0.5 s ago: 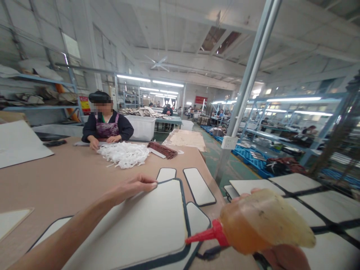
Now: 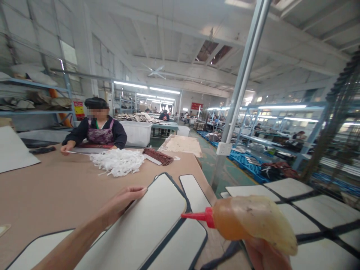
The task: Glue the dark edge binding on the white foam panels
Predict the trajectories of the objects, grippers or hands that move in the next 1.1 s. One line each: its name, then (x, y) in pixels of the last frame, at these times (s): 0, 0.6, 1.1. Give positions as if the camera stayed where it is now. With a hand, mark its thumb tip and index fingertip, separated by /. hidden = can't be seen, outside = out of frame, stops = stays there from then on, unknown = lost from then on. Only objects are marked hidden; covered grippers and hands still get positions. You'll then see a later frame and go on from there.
amber glue bottle with red nozzle: (247, 220) (236, 204) (230, 202)
white foam panel with dark edge binding: (143, 227) (153, 223) (152, 219)
left hand: (151, 190)/(152, 194) (150, 194)/(148, 200) (148, 194)/(145, 201)
right hand: (247, 230)/(252, 198) (238, 211)/(243, 193) (233, 210)/(236, 191)

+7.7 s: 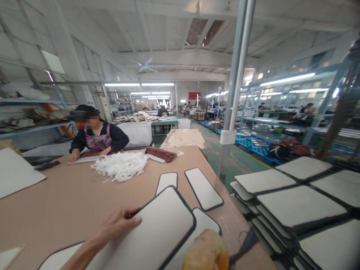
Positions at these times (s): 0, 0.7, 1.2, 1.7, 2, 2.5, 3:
amber glue bottle with red nozzle: hidden (233, 204) (241, 215) (241, 217) (243, 218) (245, 215) (247, 216)
white foam panel with dark edge binding: (149, 235) (137, 256) outside outside outside (124, 259) (137, 245)

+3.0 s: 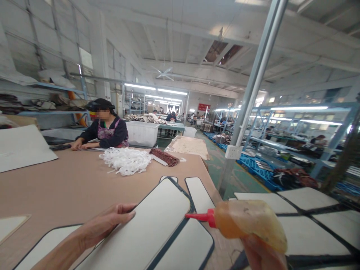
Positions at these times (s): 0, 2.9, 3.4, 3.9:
white foam panel with dark edge binding: (142, 231) (146, 234) (146, 231) (147, 223)
left hand: (138, 213)/(147, 208) (157, 192)/(157, 198) (155, 187)/(155, 193) (150, 196)/(148, 197)

